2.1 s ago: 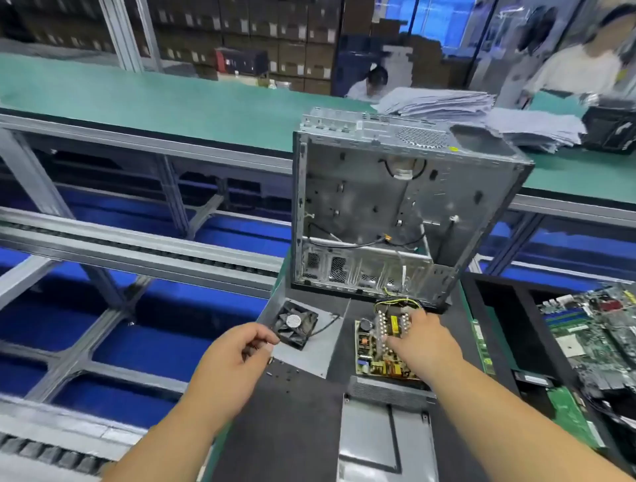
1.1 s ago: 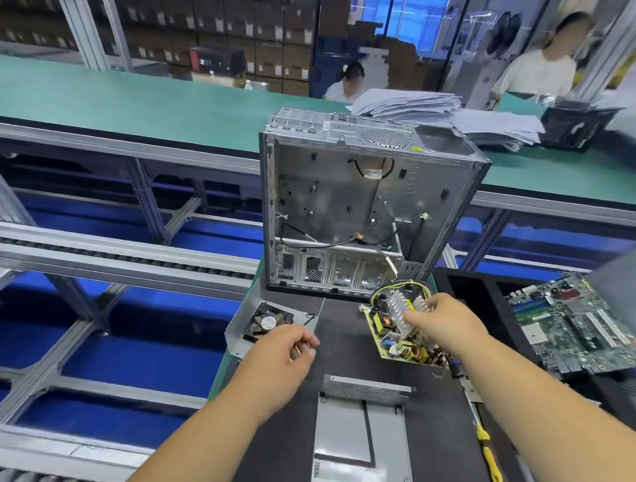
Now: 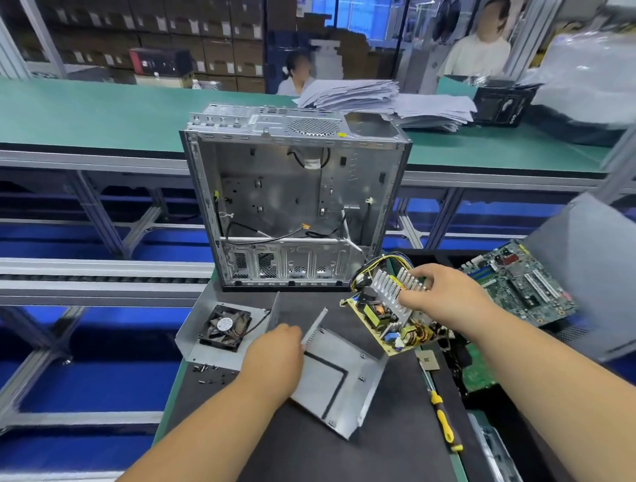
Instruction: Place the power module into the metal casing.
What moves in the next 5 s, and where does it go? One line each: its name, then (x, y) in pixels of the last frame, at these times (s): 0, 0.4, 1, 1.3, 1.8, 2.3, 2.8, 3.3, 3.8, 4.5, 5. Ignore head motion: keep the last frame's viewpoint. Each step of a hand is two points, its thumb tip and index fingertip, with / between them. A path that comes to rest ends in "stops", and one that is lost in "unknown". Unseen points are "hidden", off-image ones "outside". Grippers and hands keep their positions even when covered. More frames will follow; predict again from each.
power supply circuit board with wires: (390, 310) (395, 316) (403, 334) (400, 339) (406, 333) (406, 322) (394, 313) (383, 318) (374, 350) (359, 378) (358, 382)
U-shaped metal casing tray: (336, 380) (346, 386) (368, 402) stops
black chassis cable with white tag: (353, 245) (353, 245) (353, 245) (353, 245) (326, 259) (285, 221) (289, 244) (290, 249) stops
left hand: (303, 337)/(297, 341) (308, 364)/(299, 363) (320, 336)/(310, 343) (330, 273)/(329, 277) (323, 277)/(334, 283) (293, 237)/(293, 234) (286, 253)/(286, 252) (310, 266)/(329, 296) (257, 276)/(261, 277) (250, 321)/(213, 316) (362, 390)/(358, 326)
right hand: (397, 292)/(405, 269) (403, 299)/(399, 267) (406, 325)/(381, 279) (401, 330)/(378, 281) (405, 326)/(388, 276) (407, 315)/(389, 265) (396, 307)/(376, 256) (385, 310)/(362, 260) (384, 347)/(345, 300) (368, 371)/(330, 330) (363, 379)/(337, 333)

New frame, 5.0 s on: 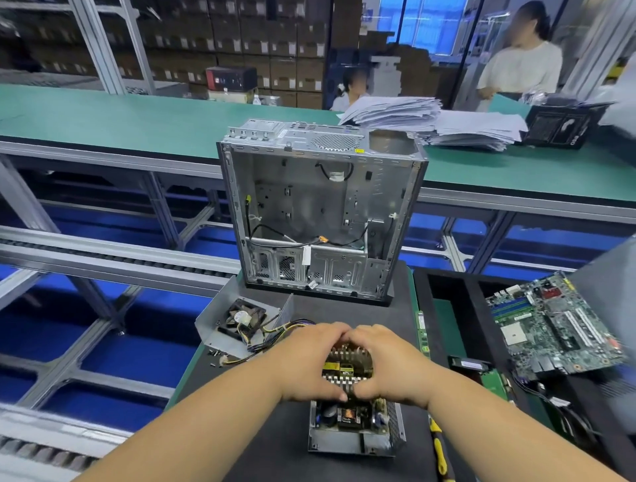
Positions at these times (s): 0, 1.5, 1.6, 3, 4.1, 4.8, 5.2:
power supply circuit board with wires: (346, 390) (349, 406) (349, 405) (340, 400) (334, 406) stops
left hand: (348, 398)/(355, 336) (351, 413)/(348, 369) (353, 411)/(347, 370) (303, 312)/(307, 314) (323, 353)/(329, 342) (322, 355)/(327, 344) (338, 340)/(345, 330)
right hand: (351, 387)/(334, 339) (368, 389)/(348, 349) (356, 408)/(344, 358) (336, 406)/(341, 355) (332, 414)/(340, 366) (331, 420)/(339, 368) (416, 366)/(419, 356)

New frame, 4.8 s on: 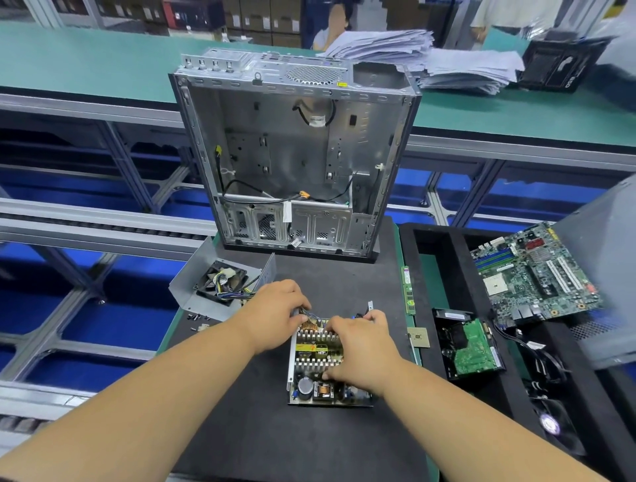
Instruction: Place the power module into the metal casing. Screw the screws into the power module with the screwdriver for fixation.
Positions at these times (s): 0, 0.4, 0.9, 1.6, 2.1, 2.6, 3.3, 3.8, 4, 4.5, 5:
yellow and black screwdriver: (438, 397) (438, 397) (462, 402) (572, 347) (480, 331) (196, 334) (162, 305) (263, 301) (326, 301) (576, 305) outside
small screw: hidden hidden hidden hidden hidden hidden hidden hidden (216, 278) (315, 255) (355, 264)
left hand: (307, 314)/(312, 303) (323, 299)/(330, 288) (367, 292)/(375, 281) (366, 279)/(370, 287) (288, 278)/(290, 287) (177, 333)/(180, 337) (204, 341)/(204, 344) (176, 304)/(173, 311) (215, 281)/(213, 288) (309, 254)/(314, 258) (352, 263)/(357, 267)
right hand: (318, 375)/(325, 326) (402, 319)/(405, 310) (409, 382)/(425, 349) (409, 317)/(407, 313) (363, 287)/(364, 284) (299, 271)/(298, 274) (312, 280)/(310, 280) (329, 267)/(327, 268) (341, 261)/(339, 263) (399, 262)/(397, 265) (432, 266)/(432, 269)

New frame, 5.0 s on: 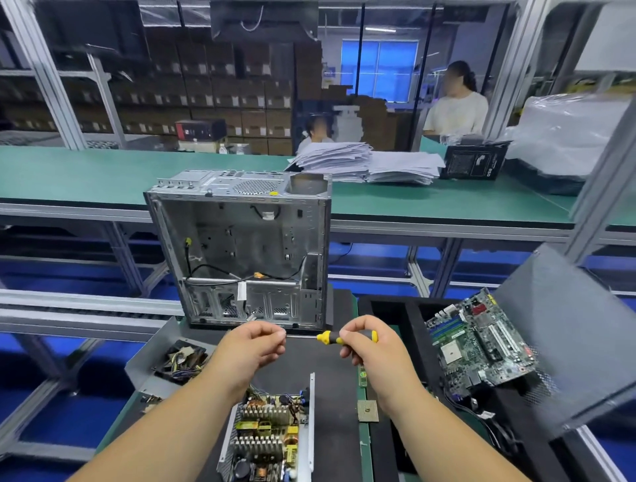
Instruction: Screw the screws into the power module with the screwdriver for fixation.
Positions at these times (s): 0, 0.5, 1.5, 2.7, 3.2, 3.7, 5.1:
yellow and black screwdriver: (330, 338) (345, 334) (341, 342) (301, 454) (299, 460) (297, 462) (288, 461)
small screw: (285, 335) (298, 335) (303, 348) (271, 480) outside outside hidden
left hand: (283, 335)/(286, 338) (297, 333)/(296, 337) (298, 344)/(304, 340) (282, 450)/(284, 401) stops
right hand: (342, 333)/(341, 336) (358, 330)/(357, 331) (357, 334)/(358, 340) (308, 442)/(313, 445) (303, 450)/(310, 450) (302, 452)/(309, 452) (295, 439)/(308, 445)

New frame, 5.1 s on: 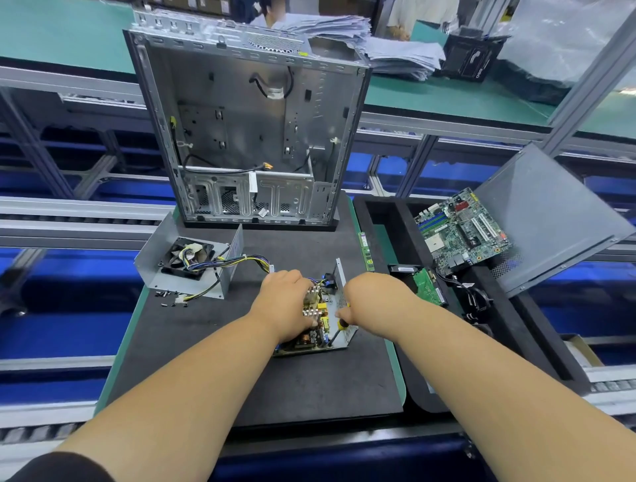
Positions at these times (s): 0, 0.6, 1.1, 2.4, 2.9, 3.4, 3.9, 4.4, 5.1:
right hand: (343, 307)/(364, 307) (341, 311)/(346, 297) (339, 299)/(356, 299) (337, 304)/(359, 305) (343, 300)/(357, 296) (332, 297)/(361, 311) (340, 300)/(343, 294) (344, 305)/(346, 307) (348, 311)/(352, 306)

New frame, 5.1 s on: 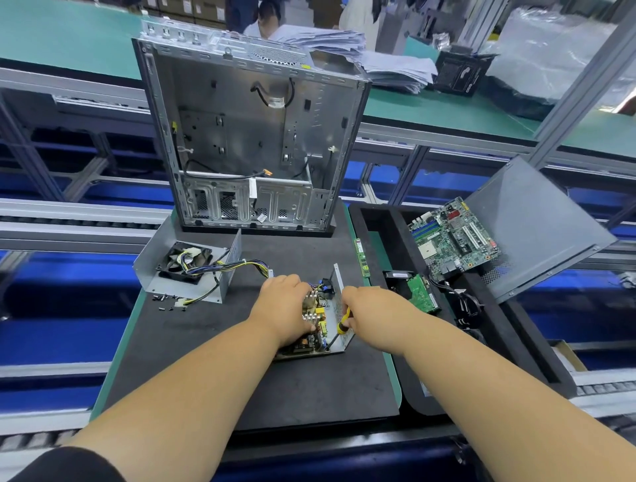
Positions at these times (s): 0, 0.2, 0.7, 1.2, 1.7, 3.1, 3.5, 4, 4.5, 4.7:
yellow and black screwdriver: (344, 323) (341, 324) (339, 322) (293, 252) (234, 241) (247, 202) (266, 202) (277, 205) (284, 241) (293, 278)
small screw: hidden hidden hidden hidden hidden (186, 227) (208, 224) (223, 231) (230, 260) (244, 292)
left hand: (317, 324)/(310, 290) (317, 324)/(311, 289) (320, 321)/(313, 279) (210, 277)/(214, 262) (150, 304)/(155, 298) (181, 229)/(186, 224) (205, 229)/(210, 223) (219, 232)/(227, 233) (228, 260)/(230, 260) (239, 294)/(241, 295)
right hand: (347, 315)/(351, 310) (339, 314)/(352, 307) (340, 306)/(351, 304) (306, 247)/(303, 246) (251, 231)/(243, 235) (264, 191)/(262, 192) (281, 192)/(278, 192) (293, 199)/(289, 195) (305, 221)/(304, 229) (315, 257)/(313, 265)

